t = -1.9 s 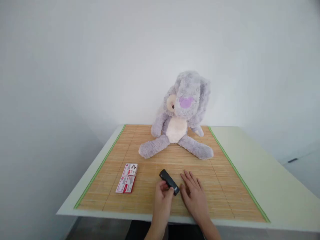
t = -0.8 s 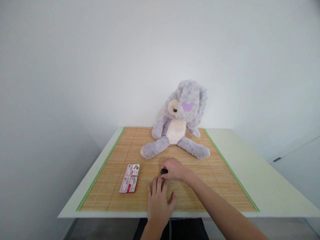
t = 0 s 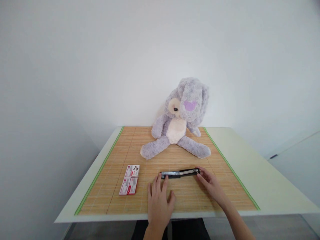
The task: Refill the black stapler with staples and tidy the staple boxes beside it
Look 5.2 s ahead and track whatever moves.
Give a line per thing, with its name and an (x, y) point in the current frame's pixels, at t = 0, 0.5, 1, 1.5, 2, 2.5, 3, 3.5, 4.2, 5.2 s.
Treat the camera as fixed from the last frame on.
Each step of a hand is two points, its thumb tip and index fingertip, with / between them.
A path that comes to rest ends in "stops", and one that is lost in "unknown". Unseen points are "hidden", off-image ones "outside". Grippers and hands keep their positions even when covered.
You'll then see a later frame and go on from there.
red and white staple box: (133, 185) (133, 185) (175, 193) (176, 190) (176, 188) (168, 190) (176, 188) (176, 189) (172, 189) (172, 189)
left hand: (170, 191)/(168, 176) (137, 193)/(138, 182) (174, 200)/(173, 180) (171, 200)/(170, 187) (168, 196)/(167, 187) (168, 196)/(167, 187) (167, 195)/(167, 186) (172, 197)/(172, 186) (163, 179)/(162, 169) (166, 183)/(165, 176)
right hand: (199, 175)/(197, 168) (200, 195)/(199, 186) (183, 194)/(180, 195) (184, 198)/(181, 185) (183, 192)/(180, 183) (173, 187)/(172, 189) (186, 190)/(185, 186) (182, 194)/(178, 188) (174, 189)/(171, 186) (174, 178)/(172, 176)

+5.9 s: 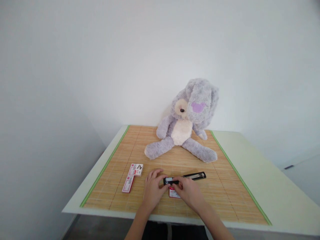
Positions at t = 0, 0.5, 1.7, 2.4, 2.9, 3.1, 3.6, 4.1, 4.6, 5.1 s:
black stapler: (184, 178) (184, 178) (172, 179) (186, 180) (186, 181) (185, 182) (180, 186) (177, 185) stops
red and white staple box: (174, 192) (174, 192) (174, 192) (177, 192) (168, 187) (167, 189) (171, 191) stops
left hand: (168, 185)/(168, 177) (168, 185)/(168, 178) (169, 184)/(168, 177) (174, 194)/(175, 180) (172, 191)/(171, 180) (173, 203)/(169, 181) (174, 203)/(173, 183) (173, 201)/(174, 184) (172, 197)/(166, 173) (135, 175)/(129, 168)
right hand: (174, 185)/(173, 182) (205, 176)/(202, 170) (175, 183)/(171, 177) (188, 189)/(190, 184) (187, 191)/(189, 182) (187, 196)/(188, 184) (183, 201)/(183, 187) (179, 200)/(180, 185) stops

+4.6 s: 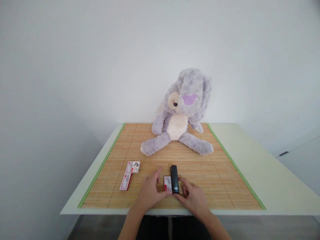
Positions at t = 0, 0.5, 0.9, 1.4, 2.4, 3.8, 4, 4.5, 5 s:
red and white staple box: (130, 167) (128, 169) (135, 166) (166, 183) (169, 183) (170, 188) hidden hidden hidden
red and white staple box: (126, 181) (126, 181) (126, 181) (126, 181) (126, 181) (167, 181) stops
left hand: (169, 191)/(163, 169) (132, 172)/(126, 166) (138, 173)/(131, 166) (169, 192)/(164, 182) (168, 186)/(169, 182) (165, 182)/(166, 178) (167, 183)/(169, 179) (168, 185)/(167, 178) (141, 164)/(140, 164)

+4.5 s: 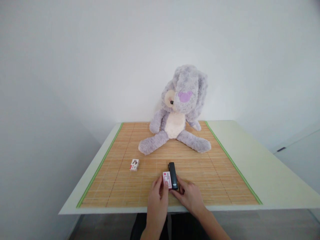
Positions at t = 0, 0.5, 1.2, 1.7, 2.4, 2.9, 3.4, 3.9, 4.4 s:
black stapler: (173, 175) (173, 176) (173, 176) (172, 176) (200, 173) (217, 172) stops
red and white staple box: (167, 179) (167, 180) (167, 180) (166, 179) (195, 175) (213, 175) stops
small white staple box with black picture: (134, 165) (140, 165) (165, 166) (164, 167) (191, 165) (206, 163) stops
left hand: (165, 183)/(165, 176) (139, 163)/(138, 163) (165, 166)/(165, 166) (166, 173)/(163, 166) (199, 179)/(188, 164) (215, 181)/(205, 163) (209, 182)/(207, 165) (209, 181)/(208, 164) (205, 181)/(205, 165)
right hand: (173, 190)/(175, 176) (171, 190)/(175, 175) (171, 190)/(175, 175) (172, 190)/(175, 175) (204, 188)/(205, 187) (219, 186)/(221, 185) (218, 187)/(219, 182) (218, 187)/(220, 183) (219, 187)/(221, 174)

